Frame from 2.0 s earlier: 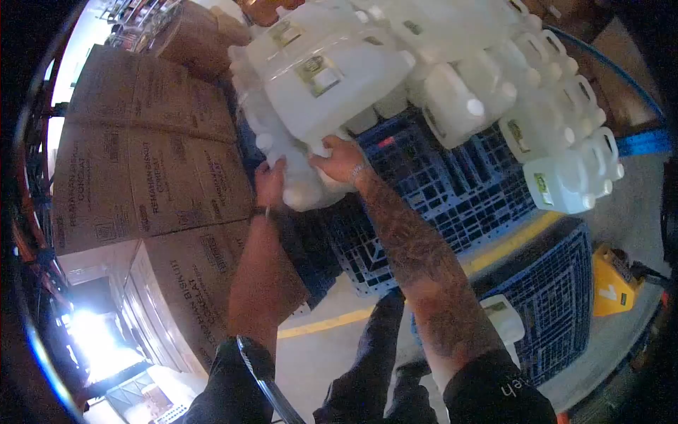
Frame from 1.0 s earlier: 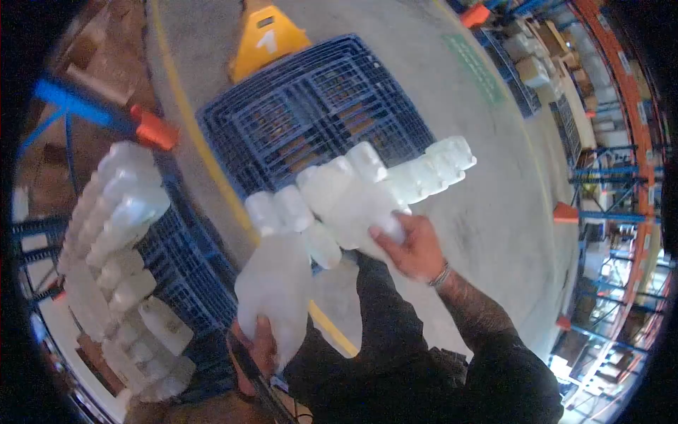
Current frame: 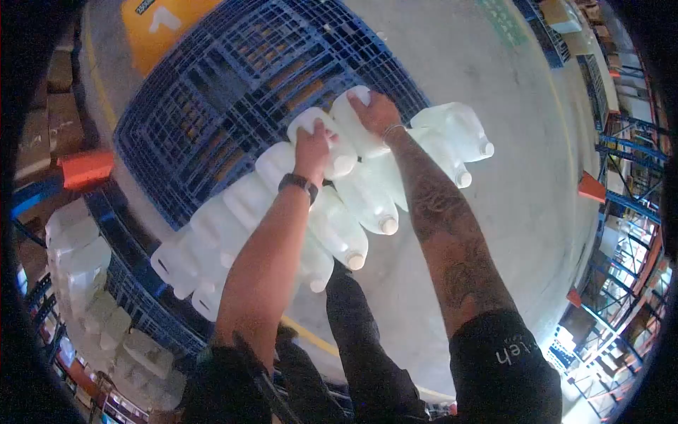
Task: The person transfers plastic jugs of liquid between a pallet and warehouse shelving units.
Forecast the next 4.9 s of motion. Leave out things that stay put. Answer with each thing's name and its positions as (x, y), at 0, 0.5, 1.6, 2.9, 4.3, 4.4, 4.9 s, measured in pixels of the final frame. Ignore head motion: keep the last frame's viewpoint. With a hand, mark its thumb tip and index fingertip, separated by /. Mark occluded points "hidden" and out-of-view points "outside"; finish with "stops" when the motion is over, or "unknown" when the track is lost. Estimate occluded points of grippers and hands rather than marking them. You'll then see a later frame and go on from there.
white plastic jug: (148, 352) (148, 352) (161, 362) (430, 42) (398, 98) stops
white plastic jug: (114, 326) (114, 326) (119, 331) (525, 266) (419, 71) (420, 71) (428, 74)
left hand: (324, 125)/(325, 133) (190, 316)/(181, 304) (136, 349)/(136, 347) (452, 160)/(376, 73) (287, 282)/(268, 258) (226, 330)/(213, 319) (82, 309)/(87, 309)
right hand: (349, 101)/(367, 99) (222, 193)/(236, 163) (119, 359)/(114, 349) (581, 285)/(567, 293) (419, 54)/(438, 46) (388, 62)/(408, 49) unknown

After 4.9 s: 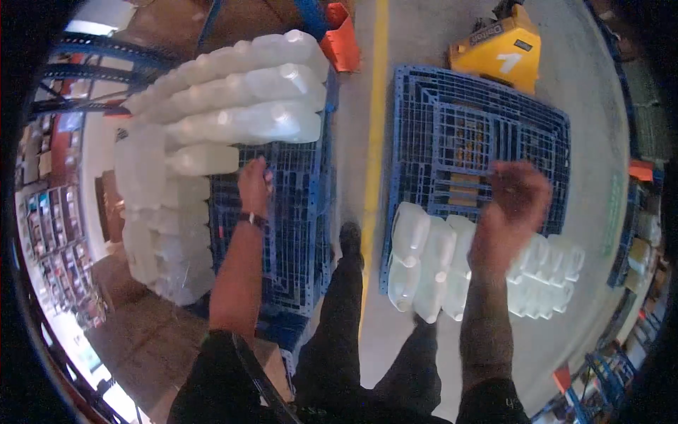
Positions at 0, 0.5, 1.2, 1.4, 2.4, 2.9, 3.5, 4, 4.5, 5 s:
white plastic jug: (293, 83) (293, 83) (293, 83) (293, 83) (291, 77) (349, 94) (580, 206) (575, 231) stops
white plastic jug: (289, 122) (289, 122) (289, 122) (289, 122) (286, 126) (305, 126) (547, 198) (560, 232) stops
white plastic jug: hidden hidden hidden hidden hidden (320, 71) (320, 71) (320, 71) (320, 71) (284, 66)
left hand: (264, 162)/(267, 167) (263, 111)/(262, 121) (263, 116)/(255, 132) (260, 112)/(248, 129) (269, 76)/(267, 67) (352, 92)/(346, 88) (583, 204)/(583, 200) (578, 227)/(579, 227) (512, 148)/(510, 146) (274, 51)/(269, 46)

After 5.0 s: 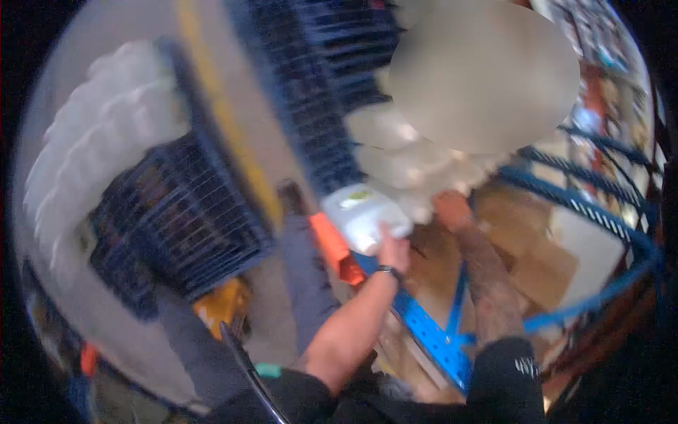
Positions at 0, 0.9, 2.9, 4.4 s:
white plastic jug: (363, 217) (94, 284) (76, 256) (76, 256)
white plastic jug: (426, 204) (147, 243) (87, 230) (87, 230)
left hand: (385, 225)/(394, 225) (102, 277)/(107, 281) (86, 192)/(104, 168) (74, 206)/(82, 185)
right hand: (440, 209)/(437, 202) (138, 258)/(148, 259) (127, 154)/(138, 122) (169, 121)/(169, 123)

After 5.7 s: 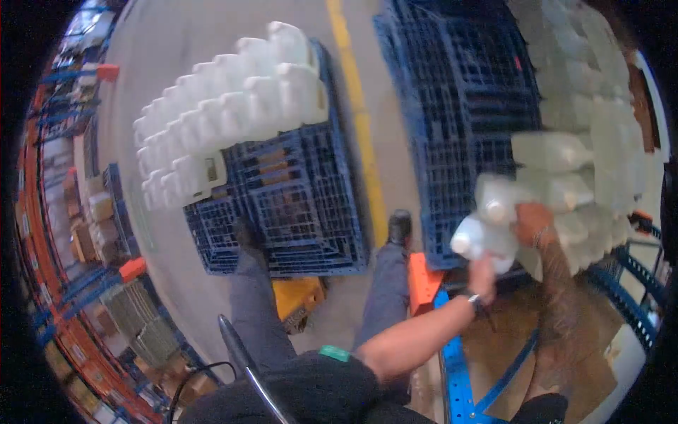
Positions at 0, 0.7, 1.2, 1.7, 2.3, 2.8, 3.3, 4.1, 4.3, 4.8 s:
white plastic jug: (483, 243) (203, 201) (202, 167) stops
white plastic jug: (502, 199) (234, 195) (220, 162) (217, 163) (228, 158) stops
white plastic jug: hidden hidden hidden hidden (536, 251) (536, 251) (546, 220) (269, 181) (256, 160) (258, 140)
white plastic jug: hidden hidden hidden hidden hidden hidden (540, 264) (358, 187) (304, 159) (293, 134)
left hand: (487, 246)/(493, 248) (200, 202)/(202, 205) (195, 171)/(197, 173) (173, 205)/(179, 194) (261, 237)/(268, 238) (508, 262)/(504, 248) (571, 245)/(566, 233) (271, 209)/(269, 204) (248, 184)/(247, 183) (273, 175)/(277, 163)
right hand: (509, 223)/(513, 217) (233, 196)/(246, 194) (212, 166)/(224, 167) (207, 164)/(215, 166) (268, 179)/(279, 185) (580, 275)/(583, 263) (559, 259)/(559, 263) (345, 194)/(361, 195) (279, 156)/(294, 162) (290, 133)/(305, 126)

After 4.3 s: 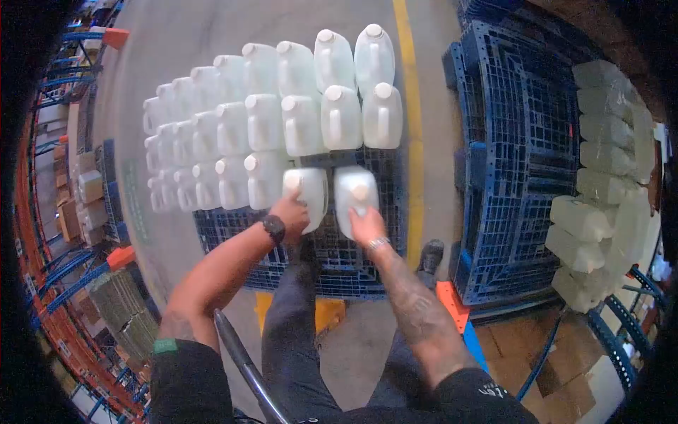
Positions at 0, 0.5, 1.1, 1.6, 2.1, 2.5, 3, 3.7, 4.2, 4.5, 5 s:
white plastic jug: (304, 197) (301, 172) hidden hidden (298, 184) stops
white plastic jug: (357, 200) (352, 168) (326, 190) stops
white plastic jug: (581, 218) (581, 218) (581, 218) (579, 225) (446, 254) (374, 196) (369, 187) stops
white plastic jug: (575, 251) (575, 251) (575, 251) (569, 258) (483, 313) (386, 256) (367, 244) stops
left hand: (296, 231)/(294, 228) (327, 223)/(333, 208) (582, 292)/(586, 275) (600, 259)/(605, 234) (488, 310)/(476, 289) (378, 247)/(374, 229) (372, 237)/(364, 218) (471, 317)/(470, 309) (521, 317)/(522, 310) unknown
right hand: (347, 210)/(359, 214) (364, 182)/(378, 174) (599, 292)/(605, 283) (589, 277)/(589, 273) (499, 333)/(504, 328) (383, 280)/(393, 278) (349, 263)/(360, 262) (586, 318)/(588, 320) (624, 337)/(620, 337) unknown

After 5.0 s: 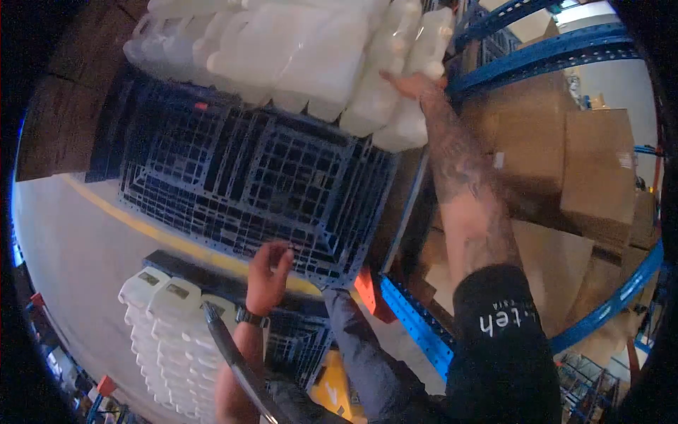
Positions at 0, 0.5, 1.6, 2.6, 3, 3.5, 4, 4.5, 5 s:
white plastic jug: (406, 125) (384, 133) (324, 260) (310, 370) (285, 389) (255, 373) stops
white plastic jug: (368, 109) hidden (281, 219) (281, 281) (306, 356) (247, 367) stops
left hand: (288, 257)/(285, 248) (286, 342)/(284, 340) (283, 261)/(290, 255) (291, 394)/(298, 393) (269, 405)/(279, 401) (246, 388)/(252, 389) (249, 391)/(242, 392) (271, 397)/(267, 386) (248, 409)/(244, 396)
right hand: (387, 73)/(413, 76) (384, 130)/(402, 126) (283, 211)/(302, 215) (275, 319)/(293, 302) (295, 370)/(310, 364) (243, 380)/(254, 381) (239, 376)/(241, 366) (151, 359)/(136, 350) (161, 385)/(147, 376)

